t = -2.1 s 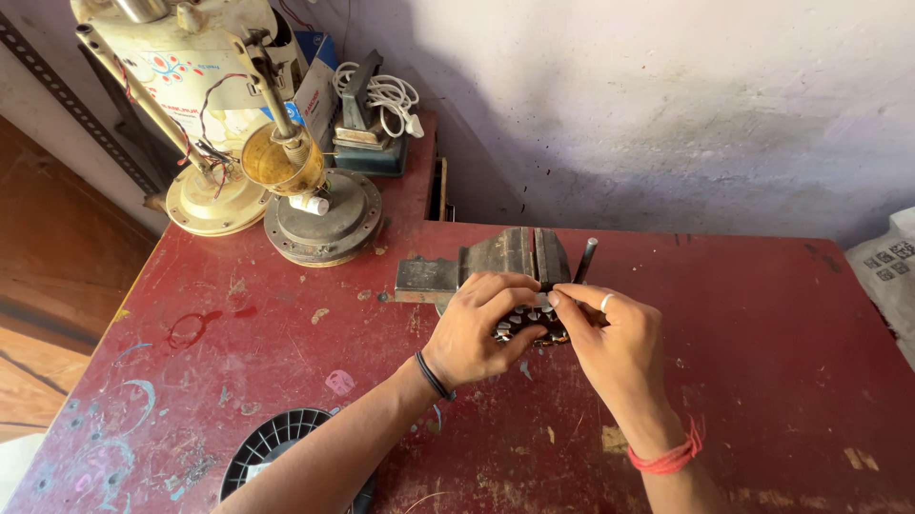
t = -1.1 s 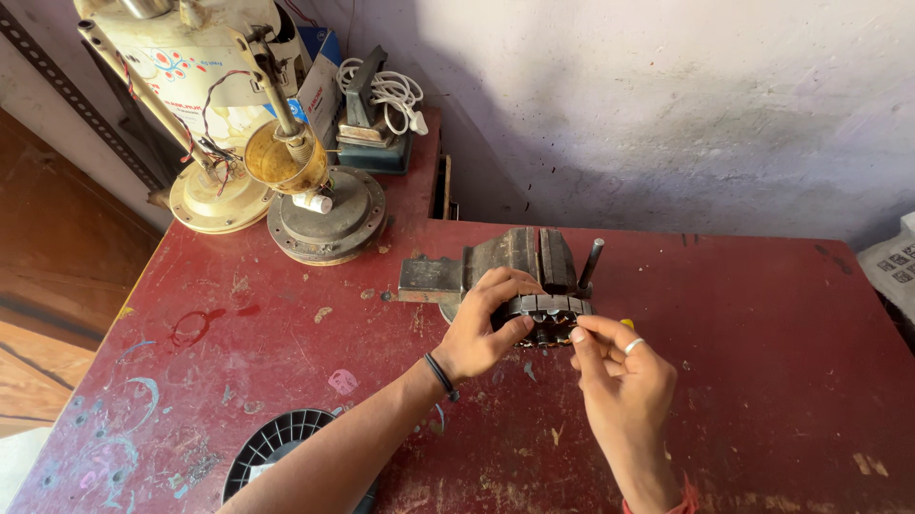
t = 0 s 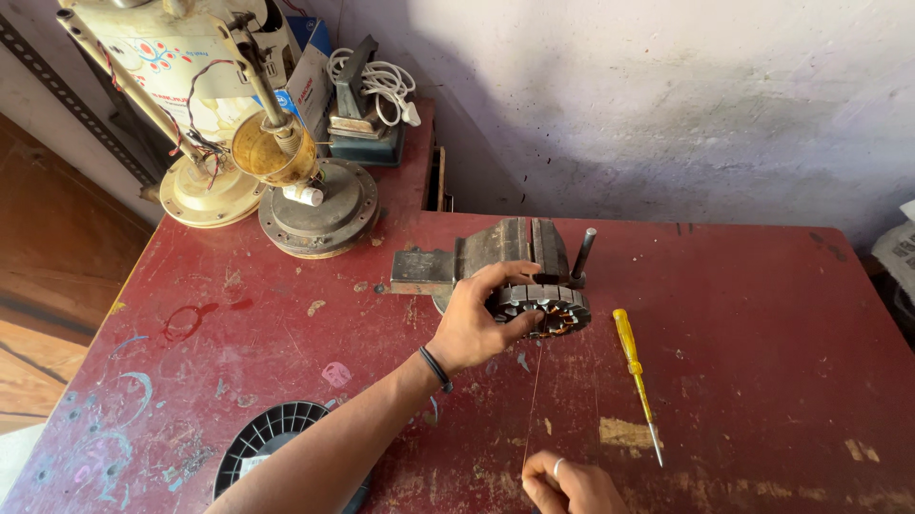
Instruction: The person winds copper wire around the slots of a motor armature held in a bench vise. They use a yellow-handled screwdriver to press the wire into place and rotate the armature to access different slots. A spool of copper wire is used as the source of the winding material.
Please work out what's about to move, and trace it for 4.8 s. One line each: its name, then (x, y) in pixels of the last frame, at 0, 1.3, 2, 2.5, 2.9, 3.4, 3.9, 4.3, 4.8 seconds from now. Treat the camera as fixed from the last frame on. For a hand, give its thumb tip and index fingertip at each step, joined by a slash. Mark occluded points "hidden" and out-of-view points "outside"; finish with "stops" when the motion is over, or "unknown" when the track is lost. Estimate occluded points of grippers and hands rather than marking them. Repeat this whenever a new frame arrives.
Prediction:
thin copper wire: (533, 400) (544, 376) (547, 282) (553, 288) (555, 306) (569, 338) (553, 380) (523, 401) (492, 415)
left hand: (537, 319)/(535, 270) (540, 343)/(540, 327) (533, 319)/(535, 284) (527, 325)/(544, 298) (516, 324)/(533, 275) (518, 319)/(542, 286) (515, 322)/(539, 286) (541, 319)/(542, 272) (532, 320)/(538, 267)
right hand: (531, 478)/(531, 480) (552, 386)/(548, 375) (554, 285)/(557, 275) (558, 291)/(561, 285) (558, 311)/(563, 301) (573, 347)/(576, 329) (565, 393)/(555, 386) (514, 509)/(508, 510) (633, 402)/(645, 394)

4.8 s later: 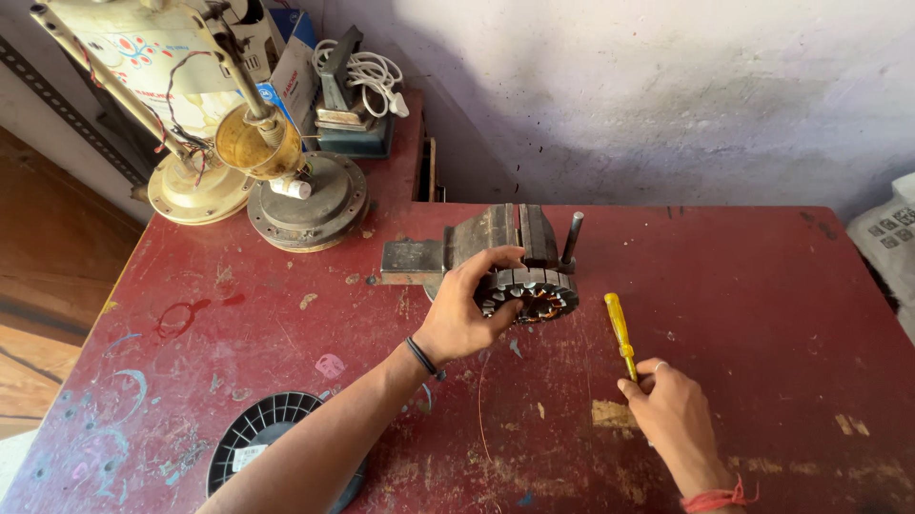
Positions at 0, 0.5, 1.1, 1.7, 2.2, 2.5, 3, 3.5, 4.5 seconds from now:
yellow-handled screwdriver: (629, 360) (704, 365) (637, 308) (653, 375) (623, 383) (604, 383) (587, 402) (685, 384) hidden
thin copper wire: (480, 400) (480, 400) (480, 400) (480, 400) (480, 400) (480, 400) (480, 400) (480, 400) (484, 380)
left hand: (517, 304)/(522, 251) (521, 302)/(520, 256) (521, 303)/(520, 263) (526, 303)/(523, 259) (533, 301)/(531, 256) (538, 300)/(536, 257) (534, 300)/(534, 256) (497, 292)/(499, 247) (472, 310)/(502, 279)
right hand: (623, 384)/(635, 375) (622, 346)/(634, 333) (572, 296)/(587, 290) (586, 335)/(603, 331) (572, 342)/(584, 337) (559, 340)/(570, 336) (548, 353)/(559, 350) (639, 369)/(646, 365) (523, 321)/(523, 322)

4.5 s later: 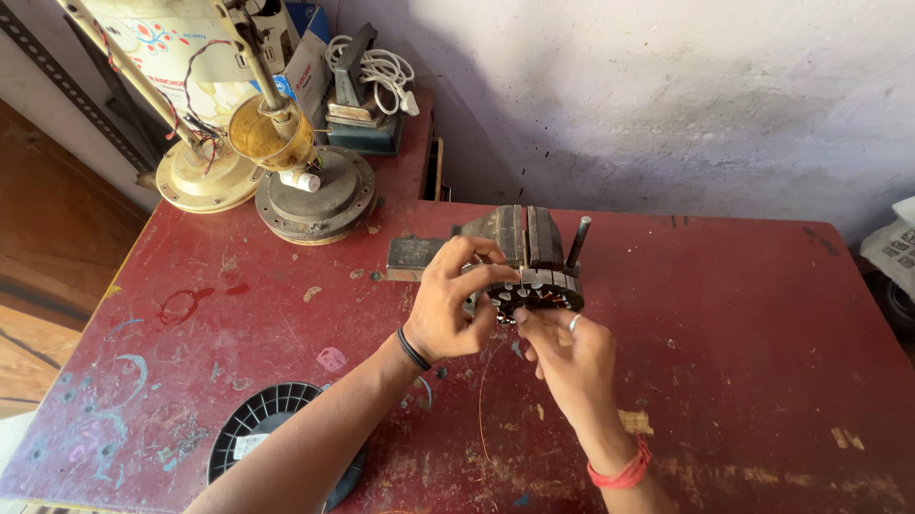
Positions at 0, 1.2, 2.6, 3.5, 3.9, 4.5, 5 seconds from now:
thin copper wire: (483, 378) (571, 339) (560, 316) (509, 408) (509, 380) (510, 336) (514, 333)
left hand: (477, 307)/(509, 278) (521, 304)/(522, 275) (507, 297)/(535, 271) (528, 300)/(532, 264) (531, 301)/(533, 260) (492, 313)/(528, 270) (485, 317)/(531, 289)
right hand: (526, 321)/(525, 323) (562, 289)/(558, 283) (562, 320)/(567, 306) (500, 438)/(517, 443) (491, 476)/(495, 438) (528, 340)/(527, 330) (522, 329)/(520, 330)

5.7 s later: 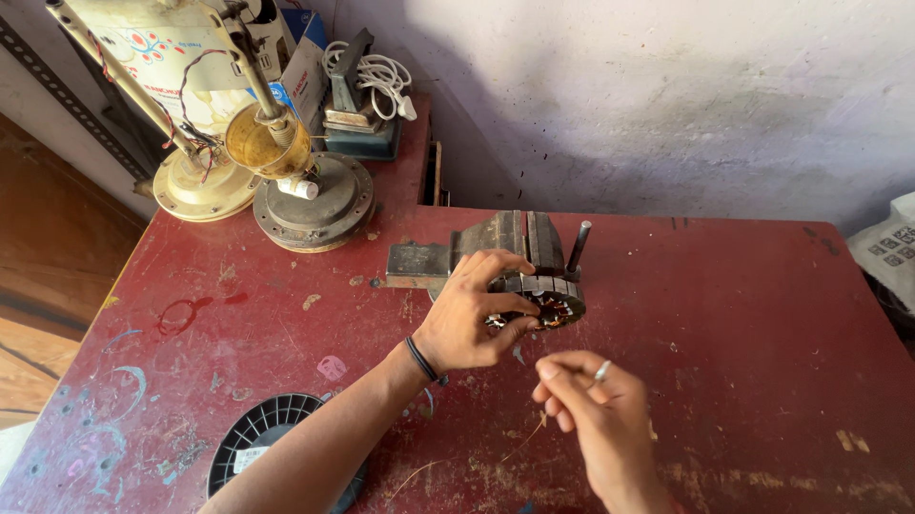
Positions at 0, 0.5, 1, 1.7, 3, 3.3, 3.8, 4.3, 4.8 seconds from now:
thin copper wire: (542, 414) (540, 352) (533, 342) (524, 314) (548, 351) (549, 337) (518, 412) hidden hidden
left hand: (529, 325)/(531, 312) (531, 317)/(519, 307) (530, 311)/(533, 278) (503, 313)/(523, 271) (509, 308)/(530, 278) (505, 308)/(526, 280) (530, 310)/(531, 269) (538, 308)/(537, 264) (538, 308)/(538, 259)
right hand: (548, 371)/(538, 370) (562, 288)/(559, 276) (548, 279)/(542, 269) (535, 313)/(530, 318) (553, 349)/(543, 364) (555, 341)/(546, 354) (521, 432)/(523, 453) (543, 426)/(548, 437) (593, 436)/(613, 425)

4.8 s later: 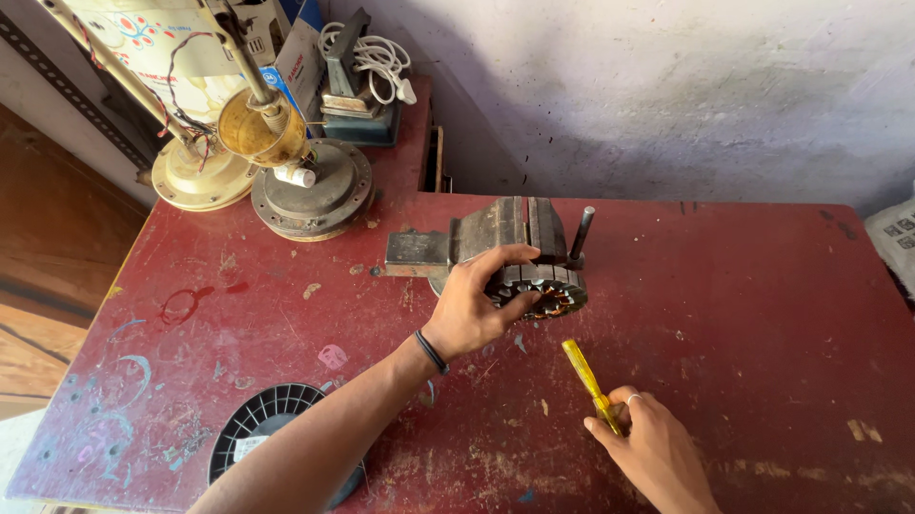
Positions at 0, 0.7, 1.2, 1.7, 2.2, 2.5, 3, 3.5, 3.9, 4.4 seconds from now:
yellow-handled screwdriver: (603, 407) (625, 407) stops
thin copper wire: hidden hidden hidden (528, 355) (559, 399) (536, 366) (573, 444) (549, 278) (534, 265) (534, 268)
left hand: (535, 300)/(535, 249) (518, 299)/(527, 240) (496, 269)/(495, 228) (525, 361)/(529, 360) (534, 504)/(565, 495) (506, 442)/(537, 381) (531, 330)/(537, 316) (533, 288)/(530, 292) (533, 283)/(535, 299) (534, 287)/(538, 305)
right hand: (594, 427)/(614, 416) (544, 298)/(566, 232) (540, 292)/(559, 246) (576, 283)/(575, 247) (559, 327)/(543, 317) (550, 368)/(535, 363) (561, 399)/(544, 388) (579, 273)/(578, 261) (559, 245)/(564, 233) (556, 238)/(564, 223)

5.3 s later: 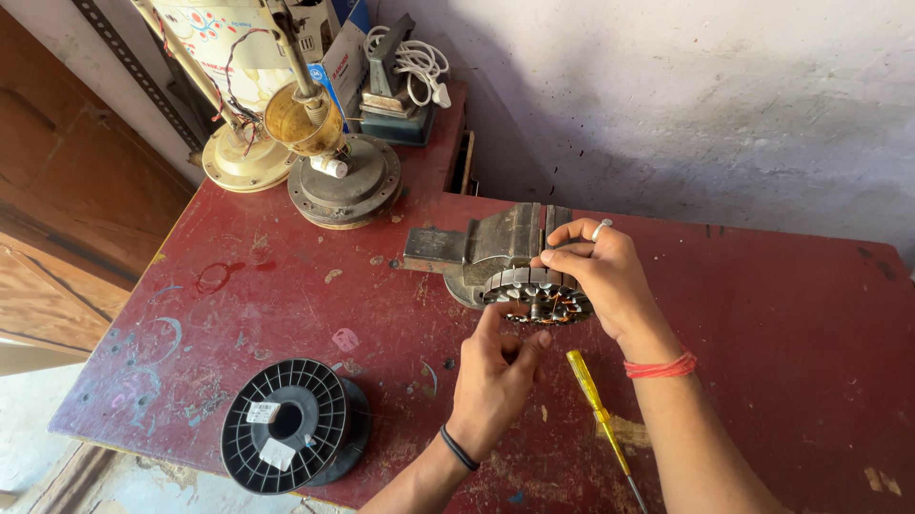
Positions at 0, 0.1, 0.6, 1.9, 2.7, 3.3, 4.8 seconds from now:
slotted round motor armature: (538, 296) (537, 295) (536, 296) (539, 298) (539, 293) (534, 292) (518, 290)
thin copper wire: (548, 326) (548, 328) (557, 326) (571, 339) (539, 321) (539, 312) (517, 298)
left hand: (546, 336)/(527, 311) (551, 342)/(532, 314) (554, 365)/(554, 338) (544, 351)/(516, 279) (537, 330)/(530, 328) (487, 261)/(501, 246) (485, 302)/(515, 254)
right hand: (550, 254)/(550, 244) (550, 254)/(551, 245) (559, 252)/(557, 246) (548, 260)/(544, 266) (550, 250)/(546, 251) (541, 316)/(559, 306) (525, 305)/(531, 287)

